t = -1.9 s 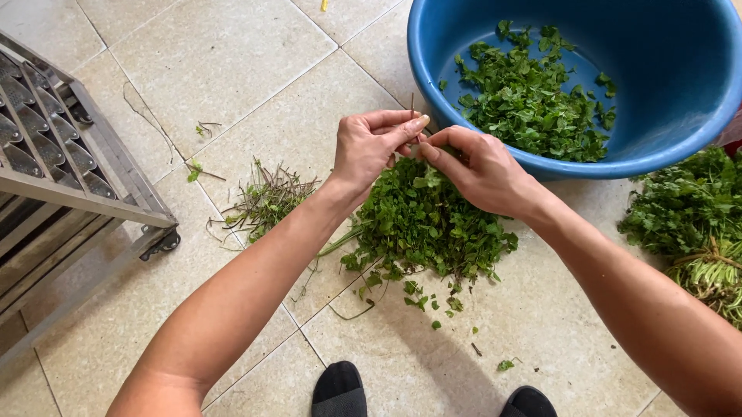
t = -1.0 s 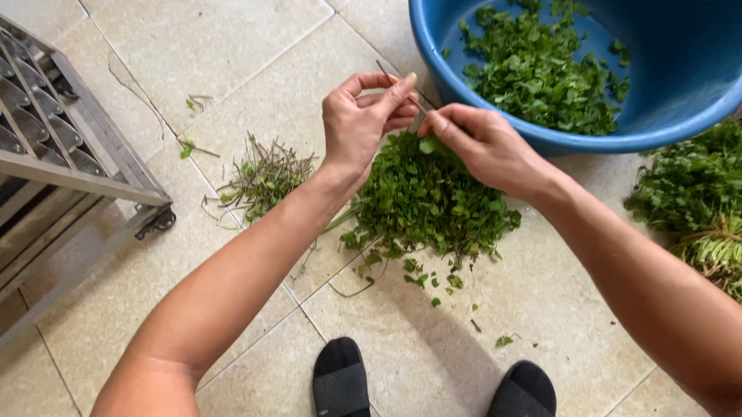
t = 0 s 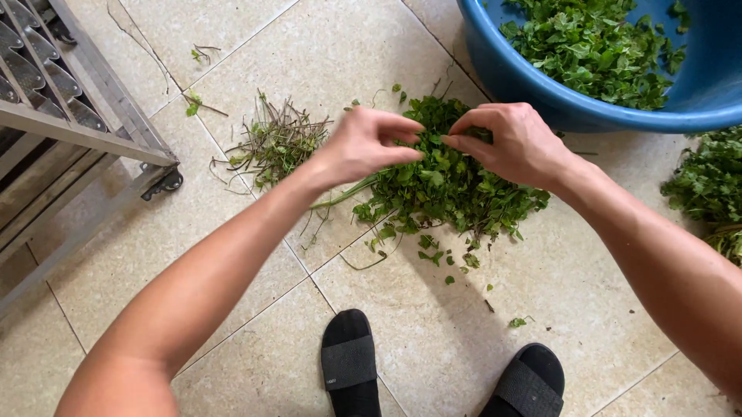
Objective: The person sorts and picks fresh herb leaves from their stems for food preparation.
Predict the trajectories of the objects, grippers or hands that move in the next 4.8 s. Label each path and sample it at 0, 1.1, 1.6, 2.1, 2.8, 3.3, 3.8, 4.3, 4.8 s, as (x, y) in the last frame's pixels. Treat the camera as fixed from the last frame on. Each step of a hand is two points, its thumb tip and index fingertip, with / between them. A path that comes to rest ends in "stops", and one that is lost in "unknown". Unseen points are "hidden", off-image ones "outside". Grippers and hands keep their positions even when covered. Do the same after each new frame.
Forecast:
leafy herb sprig with thin stem: hidden hidden hidden (413, 147) (465, 118) (451, 125) (447, 97) (439, 113) hidden
left hand: (413, 152)/(415, 128) (350, 127)/(348, 124) (311, 152)/(306, 148) (378, 155)/(375, 156) (456, 132)/(457, 124) (448, 132)/(450, 136) (443, 91)/(449, 94) (430, 111)/(430, 107) (312, 150)/(307, 147)
right hand: (452, 141)/(457, 134) (431, 149)/(430, 156) (425, 160)/(427, 155) (417, 173)/(418, 166) (477, 90)/(458, 104) (489, 106)/(491, 126) (459, 103)/(444, 113) (437, 118)/(440, 136) (434, 187)/(436, 183)

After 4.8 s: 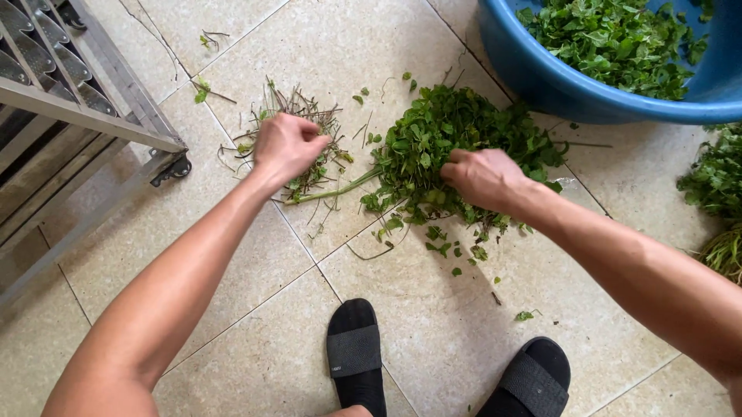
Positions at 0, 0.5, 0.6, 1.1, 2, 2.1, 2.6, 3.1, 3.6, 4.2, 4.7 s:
herb sprig with yellow leaf: hidden (443, 125) (444, 123) (469, 109) (475, 100) (474, 103) (494, 102) (449, 93) (426, 93) hidden hidden
left hand: (321, 139)/(316, 136) (442, 130)/(444, 127) (442, 124)/(445, 123) (358, 111)/(360, 114) (455, 130)/(455, 120) (449, 129)/(451, 120) (422, 126)/(426, 122) (439, 90)/(450, 90) (431, 88)/(429, 91) (334, 161)/(334, 158) (394, 206)/(396, 204)
right hand: (447, 180)/(449, 176) (446, 145)/(446, 139) (447, 142)/(447, 138) (469, 102)/(463, 106) (465, 103)/(451, 107) (456, 118)/(452, 112) (494, 100)/(492, 132) (458, 107)/(448, 123) (443, 107)/(435, 124) (445, 116)/(443, 134) (452, 124)/(439, 157)

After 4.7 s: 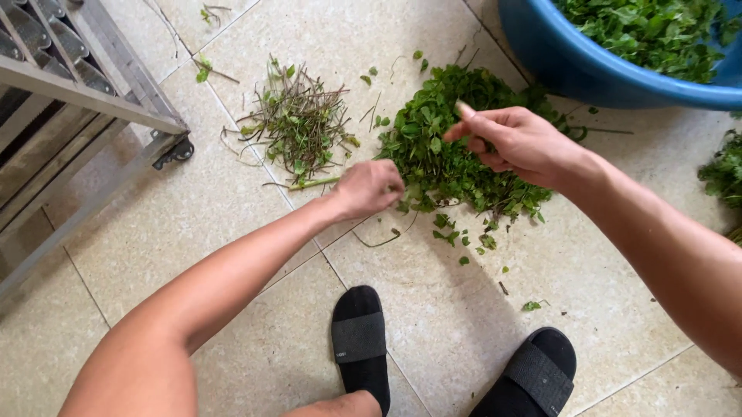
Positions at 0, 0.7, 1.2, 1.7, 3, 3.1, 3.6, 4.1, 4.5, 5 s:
herb sprig with pale green leaf: hidden (455, 109) (460, 96) (468, 91) (464, 78) (467, 74) hidden hidden hidden hidden
herb sprig with reddish stem: hidden hidden hidden hidden hidden hidden hidden (470, 81) (485, 97) (466, 127)
left hand: (401, 194)/(403, 193) (453, 127)/(454, 125) (449, 101)/(455, 99) (459, 85)/(459, 91) (465, 75)/(461, 77) (461, 77)/(456, 77) (304, 142)/(291, 136) (394, 98)/(394, 94) (473, 106)/(475, 96) (457, 128)/(460, 125)
right hand: (465, 110)/(450, 145) (479, 118)/(497, 134) (462, 120)/(460, 113) (475, 104)/(470, 112) (475, 90)/(463, 108) (475, 85)/(465, 103) (421, 154)/(423, 143) (481, 59)/(490, 49) (490, 71)/(491, 60) (502, 112)/(507, 113)

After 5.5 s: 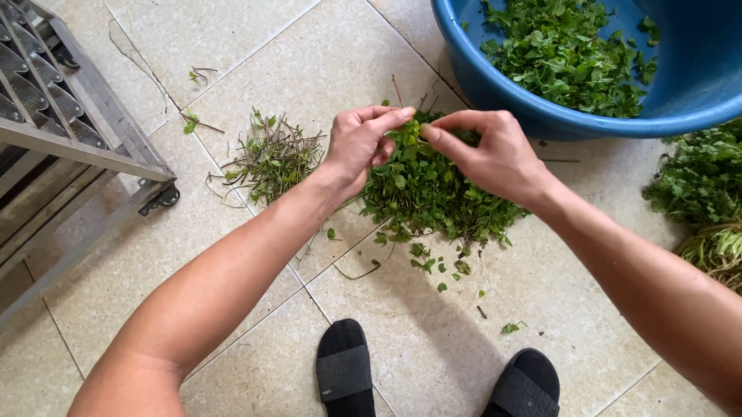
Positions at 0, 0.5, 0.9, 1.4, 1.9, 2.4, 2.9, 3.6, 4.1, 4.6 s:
slender green herb sprig: hidden hidden hidden hidden hidden (423, 126) (431, 145) (403, 123) (407, 120) (409, 114)
left hand: (408, 112)/(408, 118) (412, 104)/(412, 109) (418, 109)/(420, 112) (406, 128)/(404, 122) (295, 165)/(289, 171) (416, 147)/(416, 143) (426, 148)/(429, 149) (406, 107)/(408, 110) stops
right hand: (427, 139)/(425, 130) (446, 125)/(448, 127) (431, 118)/(428, 121) (416, 116)/(421, 118) (394, 172)/(399, 166) (431, 112)/(437, 104) (434, 137)/(436, 133) (411, 134)/(406, 131) (426, 121)/(426, 128) (411, 133)/(417, 129)

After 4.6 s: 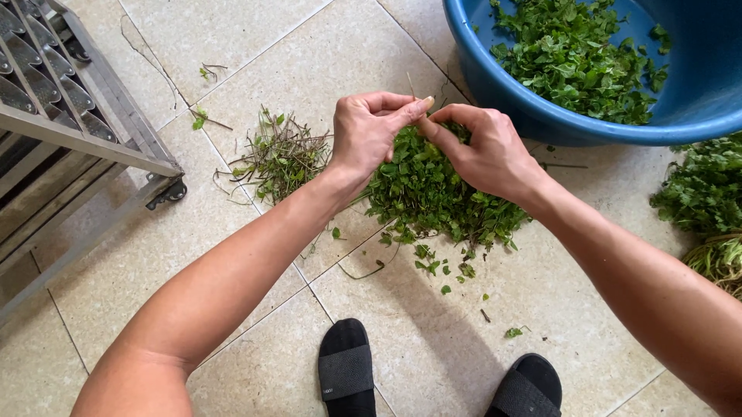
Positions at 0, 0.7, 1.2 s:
left hand: (425, 103)/(421, 106) (422, 105)/(422, 104) (299, 174)/(289, 167)
right hand: (424, 130)/(429, 127) (434, 121)/(429, 135) (399, 175)/(402, 170)

